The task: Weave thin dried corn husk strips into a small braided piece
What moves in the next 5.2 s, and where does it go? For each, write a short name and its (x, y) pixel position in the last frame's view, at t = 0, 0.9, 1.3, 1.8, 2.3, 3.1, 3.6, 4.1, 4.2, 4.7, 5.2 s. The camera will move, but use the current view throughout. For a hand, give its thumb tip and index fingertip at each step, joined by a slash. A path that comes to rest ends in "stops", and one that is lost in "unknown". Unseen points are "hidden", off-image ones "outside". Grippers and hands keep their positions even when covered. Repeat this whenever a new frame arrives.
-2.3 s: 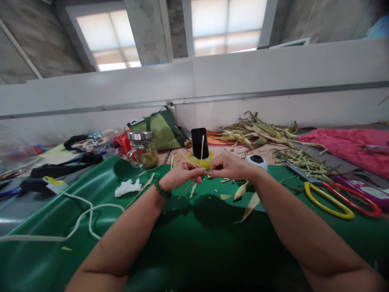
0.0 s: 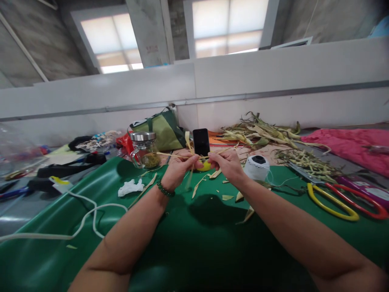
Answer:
braided corn husk strips: (202, 157) (202, 163) (205, 159) (204, 157) (205, 162) (205, 164) (202, 162) (203, 163) (206, 161) (203, 162) (203, 169)
left hand: (202, 156)/(201, 162) (207, 169)/(204, 166) (193, 151)/(204, 151) (208, 159)/(208, 156) (209, 164)/(208, 164) (210, 164)/(209, 169) (208, 163)/(208, 164) (204, 167)/(207, 162) (202, 169)/(208, 159) (208, 164)/(207, 166) (209, 170)/(207, 174)
right hand: (205, 152)/(208, 164) (206, 158)/(208, 155) (205, 151)/(208, 158) (203, 154)/(203, 159) (209, 152)/(211, 154) (221, 137)/(221, 147) (203, 165)/(205, 169) (208, 161)/(208, 166) (211, 158)/(210, 162) (209, 154)/(208, 154) (206, 162)/(207, 166)

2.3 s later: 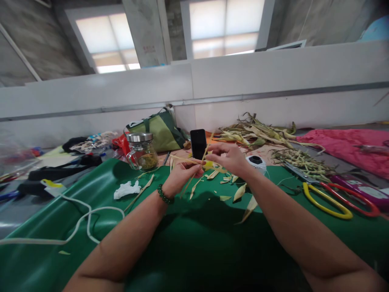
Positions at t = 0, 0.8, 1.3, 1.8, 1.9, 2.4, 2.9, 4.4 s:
left hand: (206, 165)/(205, 164) (207, 164)/(206, 169) (205, 163)/(205, 165) (201, 168)/(204, 162) (199, 170)/(205, 160) (205, 165)/(204, 166) (206, 170)/(205, 175) (200, 161)/(203, 155)
right hand: (205, 153)/(208, 154) (218, 138)/(218, 147) (200, 166)/(203, 169) (205, 162)/(206, 166) (208, 159)/(207, 163) (206, 154)/(205, 154) (203, 162)/(204, 166) (200, 161)/(200, 163)

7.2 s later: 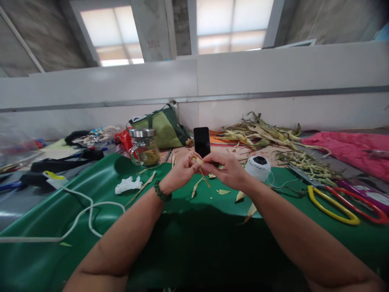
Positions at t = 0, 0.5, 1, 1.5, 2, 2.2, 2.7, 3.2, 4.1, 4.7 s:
braided corn husk strips: (199, 162) (202, 161) (203, 161) (203, 160) (203, 161) (202, 162) (201, 162) (202, 164) (205, 169) (214, 174)
left hand: (209, 162)/(203, 162) (209, 164)/(205, 167) (208, 167)/(207, 170) (211, 165)/(207, 165) (206, 167)/(205, 169) (204, 168)/(205, 169) (202, 170)/(204, 169) (209, 175)/(210, 155) (217, 181)/(218, 184) (224, 183)/(222, 190)
right hand: (202, 165)/(201, 170) (203, 164)/(204, 168) (202, 160)/(204, 162) (205, 162)/(207, 166) (205, 164)/(205, 167) (204, 162)/(205, 165) (204, 165)/(201, 166) (201, 165)/(204, 167) (203, 166)/(207, 171) (211, 145)/(210, 153)

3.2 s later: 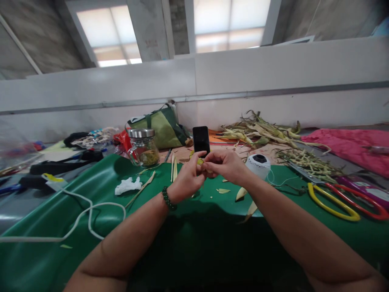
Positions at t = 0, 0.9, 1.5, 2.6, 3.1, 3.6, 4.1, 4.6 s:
braided corn husk strips: (201, 163) (204, 168) (214, 173) (204, 163) (204, 160) (204, 167) (212, 172) (197, 156)
left hand: (209, 174)/(209, 154) (217, 180)/(218, 183) (224, 182)/(222, 189) (211, 162)/(214, 170) (206, 157)/(207, 167) (215, 172)/(209, 183) (221, 176)/(223, 186) (203, 156)/(205, 153)
right hand: (200, 165)/(204, 166) (202, 166)/(207, 170) (210, 145)/(209, 152) (207, 154)/(211, 164) (212, 161)/(218, 165) (206, 163)/(205, 163) (215, 143)/(216, 147) (198, 171)/(213, 180)

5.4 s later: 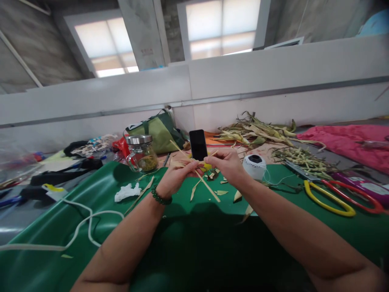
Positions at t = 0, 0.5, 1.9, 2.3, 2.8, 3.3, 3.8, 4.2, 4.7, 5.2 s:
braided corn husk strips: (199, 165) (194, 157) (205, 169) (206, 169) (204, 171) (202, 171) (197, 166) (199, 166) stops
left hand: (202, 162)/(202, 170) (197, 159)/(198, 157) (209, 177)/(207, 181) (210, 182)/(208, 181) (211, 178)/(207, 182) (206, 167)/(205, 180) (202, 164)/(201, 170) (205, 167)/(200, 170) (198, 157)/(201, 169) (207, 174)/(205, 174)
right hand: (203, 158)/(206, 164) (206, 152)/(206, 150) (203, 164)/(208, 170) (205, 169)/(210, 173) (206, 174)/(209, 177) (210, 172)/(213, 175) (216, 148)/(218, 153) (200, 173)/(205, 178) (203, 174)/(208, 179) (198, 162)/(206, 173)

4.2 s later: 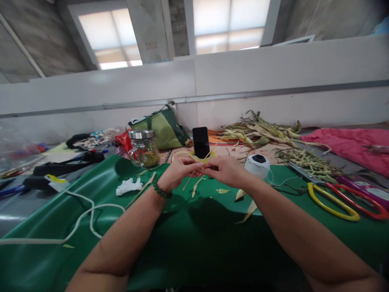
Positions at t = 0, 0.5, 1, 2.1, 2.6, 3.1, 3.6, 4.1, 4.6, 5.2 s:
braided corn husk strips: (202, 163) (201, 165) (203, 165) (204, 155) (202, 156) (196, 153) (199, 156) stops
left hand: (208, 164)/(203, 167) (201, 154)/(203, 166) (210, 171)/(207, 171) (199, 160)/(205, 151) (198, 161)/(208, 152) (200, 152)/(201, 150) (204, 157)/(205, 153) (201, 153)/(203, 153) (203, 154)/(203, 156) (205, 158)/(203, 166)
right hand: (202, 170)/(207, 175) (206, 171)/(210, 176) (201, 159)/(208, 171) (211, 153)/(207, 154) (210, 154)/(205, 157) (205, 155)/(206, 161) (200, 160)/(201, 168) (199, 163)/(199, 172) (198, 164)/(198, 174) (205, 161)/(207, 166)

